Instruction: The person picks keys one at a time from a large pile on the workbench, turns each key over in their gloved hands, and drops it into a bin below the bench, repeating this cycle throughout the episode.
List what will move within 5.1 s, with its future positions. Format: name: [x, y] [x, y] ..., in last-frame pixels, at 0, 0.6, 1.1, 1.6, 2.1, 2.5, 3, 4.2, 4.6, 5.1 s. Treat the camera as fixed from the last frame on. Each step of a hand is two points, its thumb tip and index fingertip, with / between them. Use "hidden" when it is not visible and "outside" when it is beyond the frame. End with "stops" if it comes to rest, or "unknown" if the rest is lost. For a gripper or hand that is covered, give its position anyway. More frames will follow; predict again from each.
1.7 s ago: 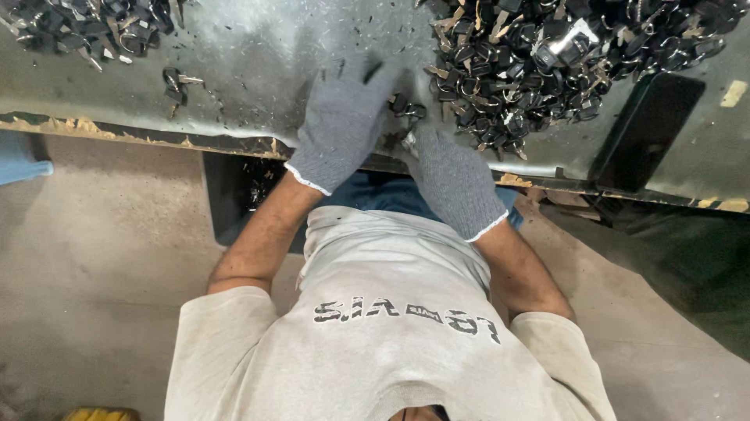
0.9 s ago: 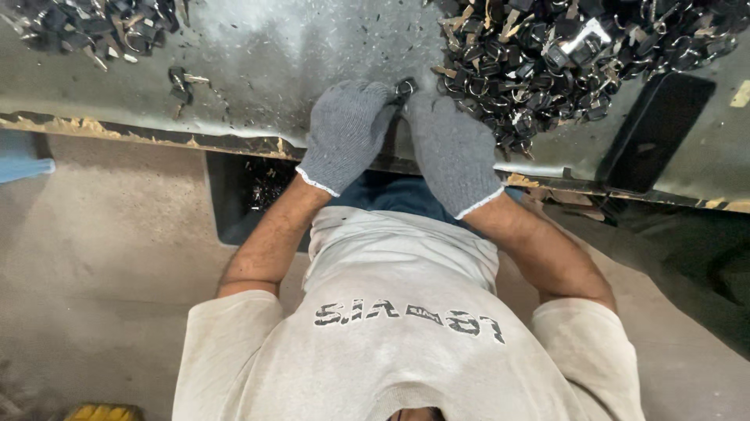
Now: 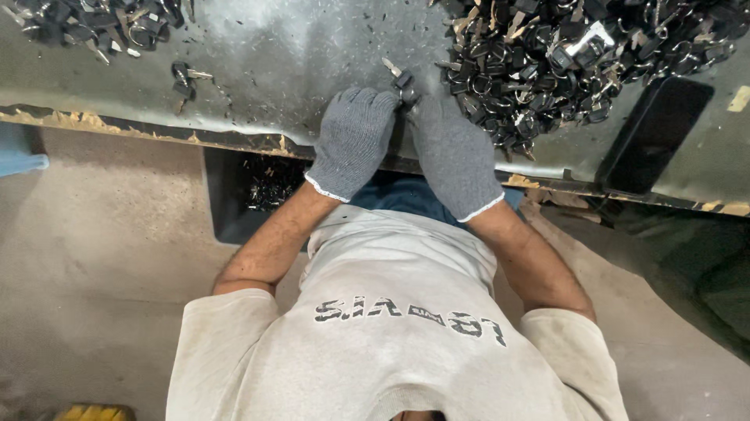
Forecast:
black-headed keys on a ring: [404, 84] [412, 85] [408, 79] [407, 94] [406, 106] [396, 100] hidden hidden hidden hidden
small metal trimming tool: hidden hidden [406, 103] [404, 114] [403, 125] [415, 113] hidden hidden [431, 136] [427, 120]
left hand: [390, 118]/[392, 103] [386, 116]/[392, 82] [381, 118]/[386, 84] [389, 125]/[383, 120] [391, 138]/[385, 133] [376, 113]/[367, 110] [436, 99]/[439, 72] [393, 118]/[402, 100] [395, 122]/[397, 90] [399, 108]/[396, 84]
right hand: [415, 119]/[428, 110] [416, 122]/[431, 73] [401, 123]/[417, 87] [419, 132]/[429, 125] [407, 141]/[419, 130] [415, 135]/[426, 96] [430, 133]/[451, 120] [421, 117]/[439, 102] [423, 145]/[439, 113] [423, 134]/[439, 118]

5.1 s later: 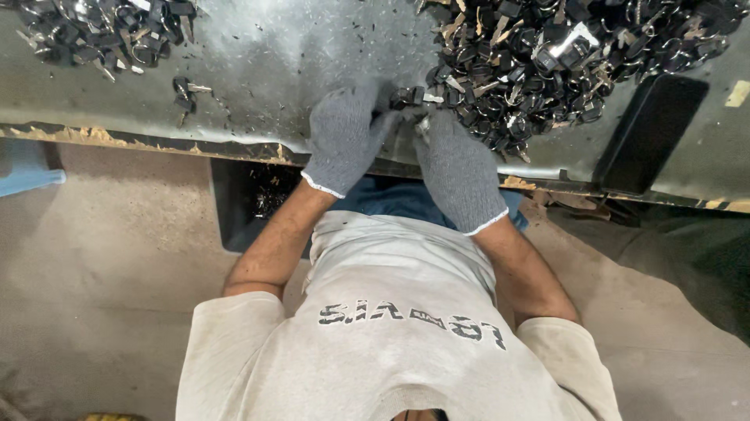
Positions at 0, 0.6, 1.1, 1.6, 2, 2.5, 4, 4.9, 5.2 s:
small metal trimming tool: [422, 125] hidden hidden hidden hidden [406, 125] [405, 110] stops
left hand: [394, 114]/[390, 91] [390, 119]/[399, 93] [386, 116]/[392, 98] [386, 121]/[399, 96] [387, 118]/[386, 109] [390, 134]/[381, 134] [386, 120]/[390, 104] [387, 118]/[392, 95] [388, 124]/[394, 100]
right hand: [419, 138]/[434, 123] [417, 114]/[427, 109] [415, 115]/[425, 101] [416, 123]/[429, 107] [413, 128]/[430, 103] [400, 140]/[416, 124] [410, 127]/[424, 113] [404, 133]/[422, 105] [420, 124]/[426, 111]

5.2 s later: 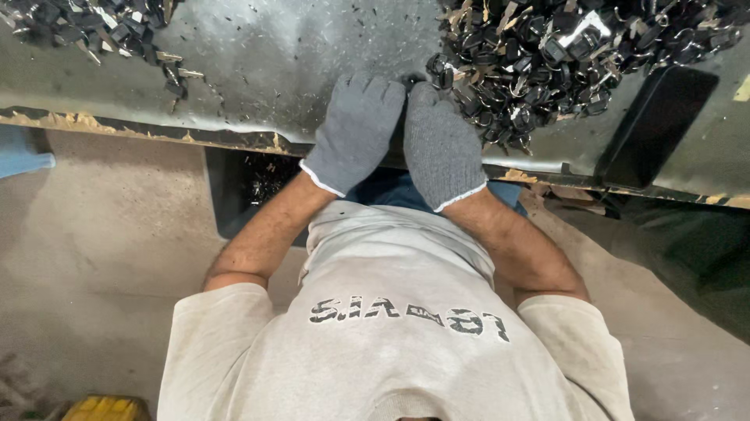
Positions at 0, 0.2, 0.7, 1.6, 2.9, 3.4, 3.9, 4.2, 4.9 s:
small metal trimming tool: [410, 98] [410, 97] [416, 97] [413, 116] [416, 126] [414, 125] [410, 96] stops
left hand: [388, 113]/[394, 88] [388, 106]/[390, 78] [385, 108]/[392, 78] [385, 110]/[379, 97] [426, 83]/[432, 59] [401, 92]/[423, 48] [391, 103]/[390, 83] [391, 104]/[397, 79] [390, 97]/[393, 81]
right hand: [420, 114]/[427, 100] [415, 111]/[428, 99] [411, 110]/[424, 97] [413, 129]/[429, 106] [413, 146]/[434, 102] [413, 145]/[433, 90] [408, 115]/[427, 100] [421, 105]/[425, 97] [417, 105]/[433, 86]

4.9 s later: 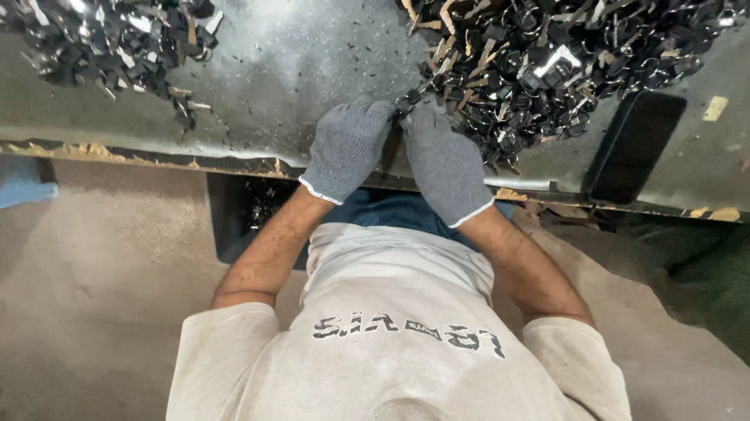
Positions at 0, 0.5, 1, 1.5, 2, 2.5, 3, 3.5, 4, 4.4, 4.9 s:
black-headed keys on a ring: [408, 102] [403, 103] [398, 98] [403, 106] [408, 132] [404, 113] hidden hidden hidden hidden hidden
black-headed keys on a ring: hidden hidden hidden hidden hidden hidden [438, 71] [418, 113] [399, 111] [398, 120] [402, 117]
small metal trimming tool: [405, 120] [399, 120] [393, 119] [395, 132] [384, 159] [394, 142] [403, 126] [412, 140] [408, 143] [405, 132] [407, 133]
left hand: [384, 125]/[386, 110] [384, 123]/[392, 102] [376, 129]/[381, 99] [384, 142]/[377, 135] [406, 113]/[407, 96] [387, 131]/[389, 117] [413, 68]/[426, 43] [405, 118]/[402, 99] [381, 135]/[384, 110] [381, 137]/[385, 117] [381, 143]/[387, 121]
right hand: [410, 131]/[424, 114] [407, 123]/[417, 112] [390, 135]/[404, 118] [399, 145]/[408, 131] [391, 172]/[407, 150] [410, 136]/[424, 128] [407, 145]/[421, 109] [412, 158]/[427, 121] [406, 156]/[421, 132] [401, 148]/[418, 116] [406, 140]/[424, 139]

